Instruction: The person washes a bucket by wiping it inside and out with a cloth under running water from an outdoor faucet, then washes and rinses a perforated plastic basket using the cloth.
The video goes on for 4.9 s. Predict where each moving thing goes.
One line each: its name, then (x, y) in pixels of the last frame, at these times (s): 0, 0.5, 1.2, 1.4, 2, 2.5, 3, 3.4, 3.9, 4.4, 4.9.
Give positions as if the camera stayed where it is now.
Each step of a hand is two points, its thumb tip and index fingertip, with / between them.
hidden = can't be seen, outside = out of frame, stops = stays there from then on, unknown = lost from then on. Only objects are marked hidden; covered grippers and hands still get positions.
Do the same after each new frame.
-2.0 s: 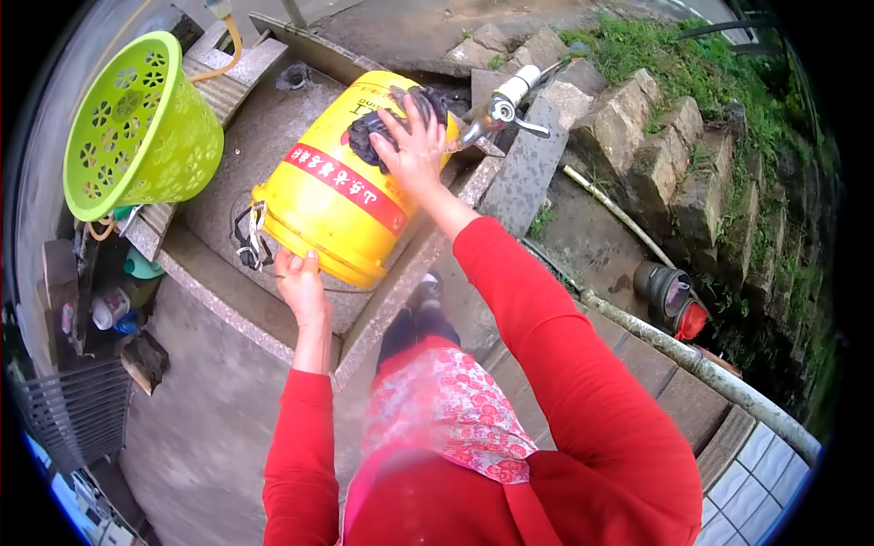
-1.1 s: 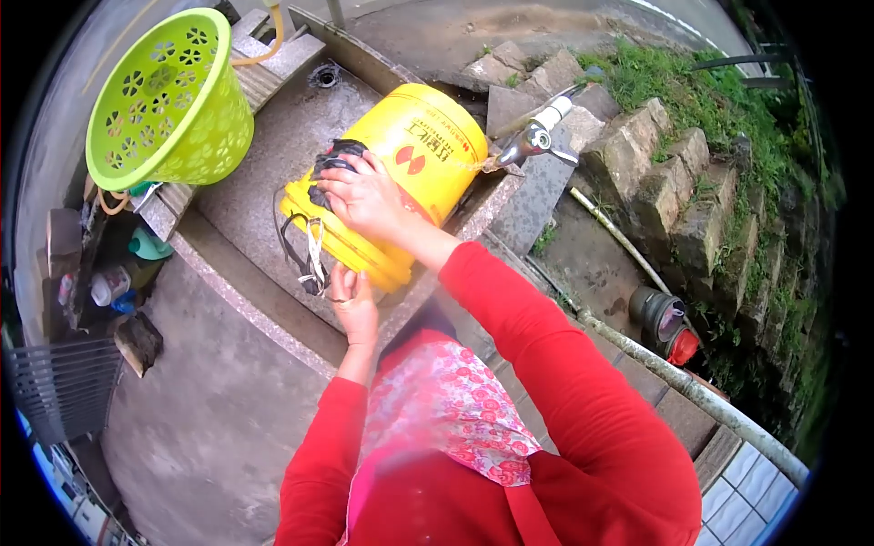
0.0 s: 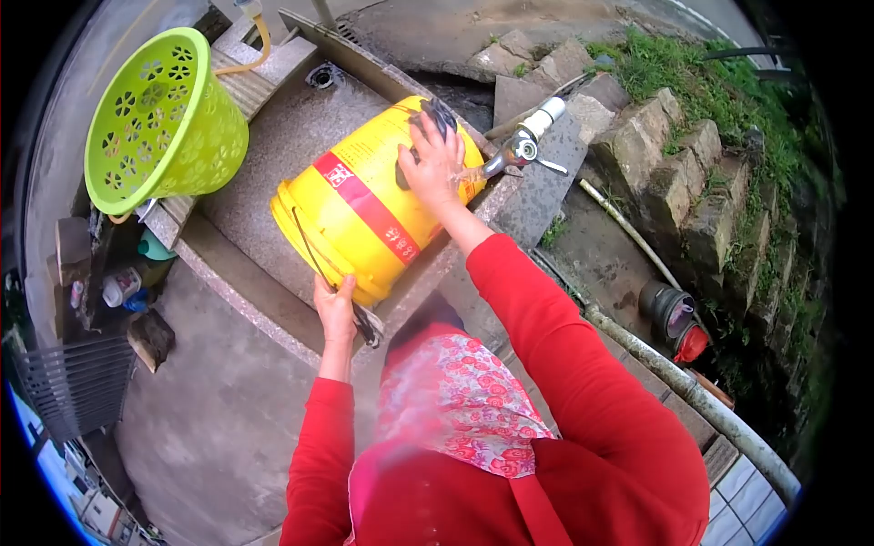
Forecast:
yellow plastic bucket: (376, 199) (384, 189) (384, 182) (379, 184) (360, 174) (357, 163) (356, 176) (368, 201) (379, 202) stops
dark cloth: (430, 130) (383, 156) (362, 135) (455, 107) (348, 155) (327, 212) (387, 226) (343, 210) (410, 133) (287, 193) (288, 229)
left hand: (351, 274)/(337, 258) (337, 250)/(325, 233) (340, 252)/(326, 237) (345, 256)/(329, 241) (373, 275)/(366, 264) (300, 220)/(299, 207) (326, 236)/(323, 220) (390, 289)/(389, 274) (337, 258)/(330, 242) (346, 262)/(339, 245) (350, 266)/(356, 261)
right hand: (404, 148)/(416, 125) (360, 214)/(361, 178) (348, 176)/(351, 151) (426, 114)/(451, 94) (360, 169)/(364, 133) (336, 223)/(326, 208) (408, 221)/(400, 206) (376, 188)/(354, 153) (405, 141)/(411, 124) (296, 200)/(284, 194) (294, 223)/(284, 210)

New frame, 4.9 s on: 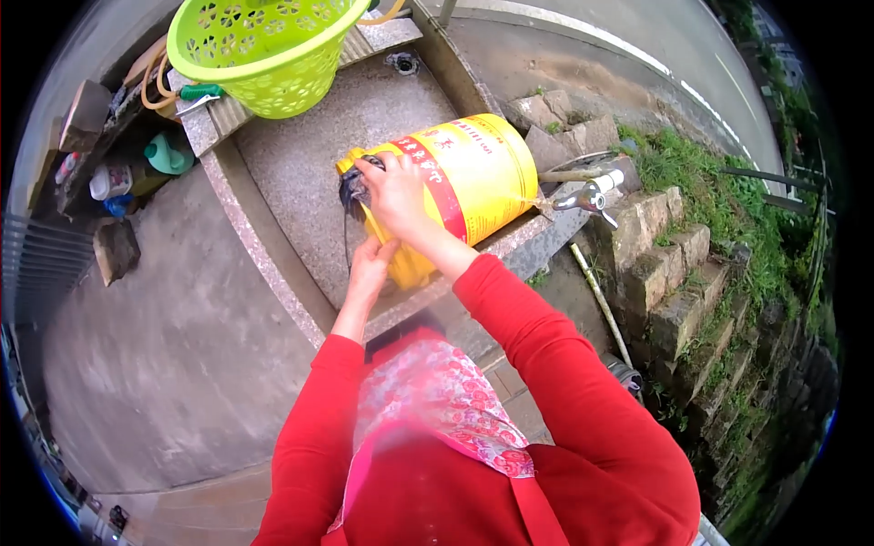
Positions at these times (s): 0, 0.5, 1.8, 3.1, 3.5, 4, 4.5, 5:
yellow plastic bucket: (442, 191) (446, 191) (418, 203) (440, 191) (462, 188) (507, 207) (486, 215) (494, 228)
dark cloth: (358, 184) (482, 168) (510, 160) (519, 172) (525, 197) (505, 222) (501, 167) (501, 191)
left hand: (395, 242)/(400, 240) (375, 177)/(366, 168) (346, 227)/(319, 209) (382, 193)/(354, 168) (332, 204)/(318, 181) (499, 120)/(489, 106) (476, 151)/(485, 121) (492, 166)/(505, 144)
right hand: (367, 181)/(361, 165) (475, 190)/(477, 175) (508, 168)/(518, 178) (513, 187)/(525, 192) (512, 218)/(539, 218) (503, 235)/(518, 233) (513, 168)/(527, 161) (511, 193)/(527, 178)

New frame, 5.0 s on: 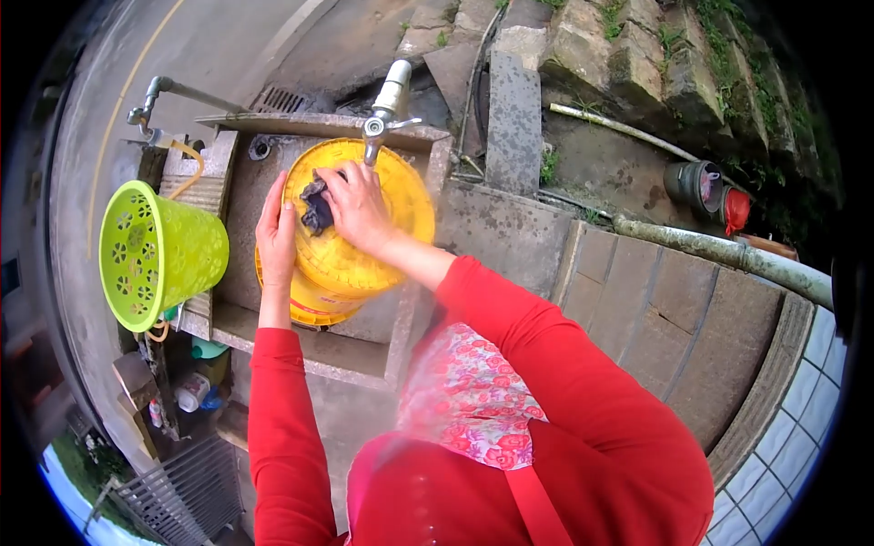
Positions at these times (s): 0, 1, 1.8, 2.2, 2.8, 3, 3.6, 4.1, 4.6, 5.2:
yellow plastic bucket: (348, 229) (354, 227) (351, 222) (348, 223) (330, 239) (305, 254) (307, 271) (250, 348) (279, 232) (318, 193)
dark cloth: (317, 206) (305, 178) (397, 179) (358, 199) (300, 233) (312, 224) (327, 221) (377, 203) (428, 196) (438, 169)
left hand: (290, 203)/(288, 175) (286, 177)/(294, 159) (295, 188)/(287, 159) (291, 194)/(280, 164) (272, 191)/(285, 177) (269, 275)/(233, 291) (294, 325)/(287, 312) (275, 346)/(251, 350) (338, 290)/(333, 286) (370, 211)/(369, 209)
right hand: (329, 196)/(323, 175) (313, 198)/(312, 182) (406, 202)/(405, 180) (377, 206)/(373, 181) (311, 264)/(309, 208) (333, 245)/(321, 193) (347, 219)/(335, 179) (374, 193)/(375, 177) (426, 171)/(423, 171) (440, 159)/(438, 147)

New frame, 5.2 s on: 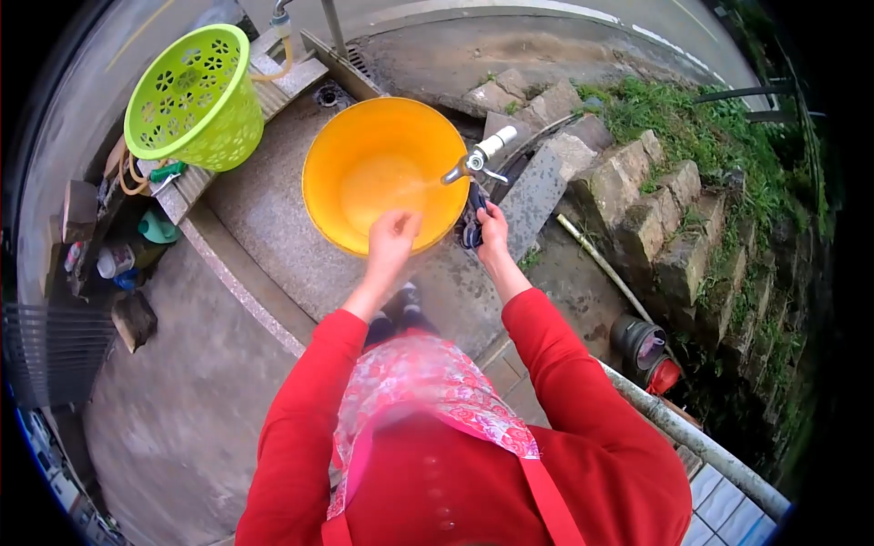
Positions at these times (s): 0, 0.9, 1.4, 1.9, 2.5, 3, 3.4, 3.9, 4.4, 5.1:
yellow plastic bucket: (386, 176) (384, 178) (384, 178) (384, 178) (384, 178) (384, 178) (390, 170) (326, 215) (320, 232) (223, 248)
dark cloth: (472, 218) hidden hidden hidden (448, 229) stops
left hand: (420, 219)/(418, 216) (439, 153)/(446, 166) (439, 160)/(443, 173) (430, 168)/(435, 172) (331, 210)/(313, 199) (309, 213)/(313, 202) (333, 162)/(326, 153) (310, 277)/(299, 271) (303, 295)/(284, 303) (305, 305)/(298, 285)
right hand: (474, 211)/(477, 201) (438, 242)/(455, 215) (461, 216)/(462, 206) (459, 225)/(455, 226) (437, 153)/(419, 149) (317, 244)/(314, 215) (420, 252)/(428, 241) (384, 275)/(383, 269) (345, 202)/(343, 213) (305, 373)/(294, 377)

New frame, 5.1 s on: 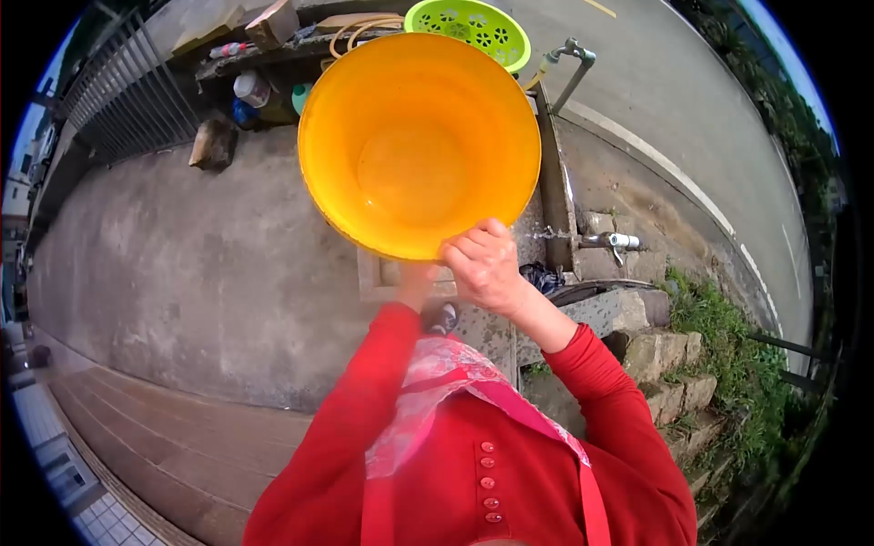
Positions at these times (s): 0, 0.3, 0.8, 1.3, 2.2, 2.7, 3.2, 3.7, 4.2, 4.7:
yellow plastic bucket: (419, 150) (469, 187) (431, 199) (435, 195) (314, 83) (338, 2) outside outside outside outside
green perforated plastic basket: (470, 30) (470, 30) (470, 30) (470, 30) (470, 30) (470, 30) (454, 31) (473, 78) (505, 206) (519, 209)
left hand: (433, 239)/(436, 223) (390, 263)/(402, 268) (331, 204)/(329, 195) (409, 201)/(398, 177) (187, 64)/(186, 46) outside outside outside (303, 110)/(314, 96) (325, 169)/(336, 161)
right hand: (457, 261)/(452, 254) (485, 270)/(489, 267) (557, 220)/(543, 211) (556, 257)/(542, 240) (359, 166)/(356, 146) (326, 18)/(337, 9) (375, 19)/(390, 4) (405, 88)/(407, 82) (472, 234)/(475, 228) (460, 277)/(481, 269)

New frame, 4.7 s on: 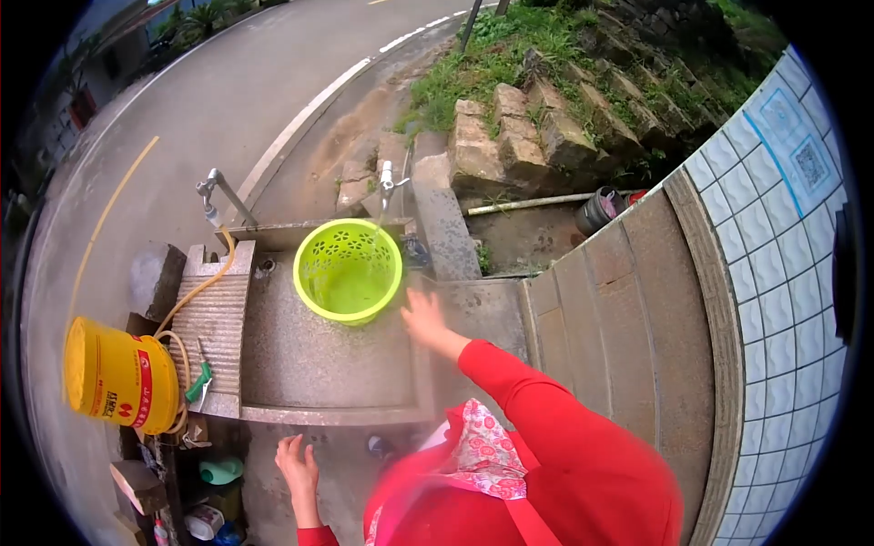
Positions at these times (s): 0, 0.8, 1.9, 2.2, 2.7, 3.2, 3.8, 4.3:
dark cloth: (415, 253) (405, 249) (331, 252) (327, 243) (333, 246) (342, 248) (365, 240) (371, 241)
green perforated plastic basket: (347, 272) (347, 272) (373, 280) (371, 281) (368, 286) (369, 285) (371, 284) (366, 293)
left hand: (309, 449)/(301, 438) (337, 313)/(313, 320) (339, 278)/(332, 267) (333, 278)/(329, 265) (331, 284)/(326, 269) (334, 274)/(320, 254) (326, 279)/(325, 263) (332, 299)/(324, 286)
right hand: (410, 328)/(403, 309) (413, 269)/(405, 256) (336, 242)/(333, 235) (339, 248)/(330, 243) (347, 244)/(333, 231) (355, 241)/(348, 232) (374, 233)/(373, 224) (378, 239)/(379, 232)

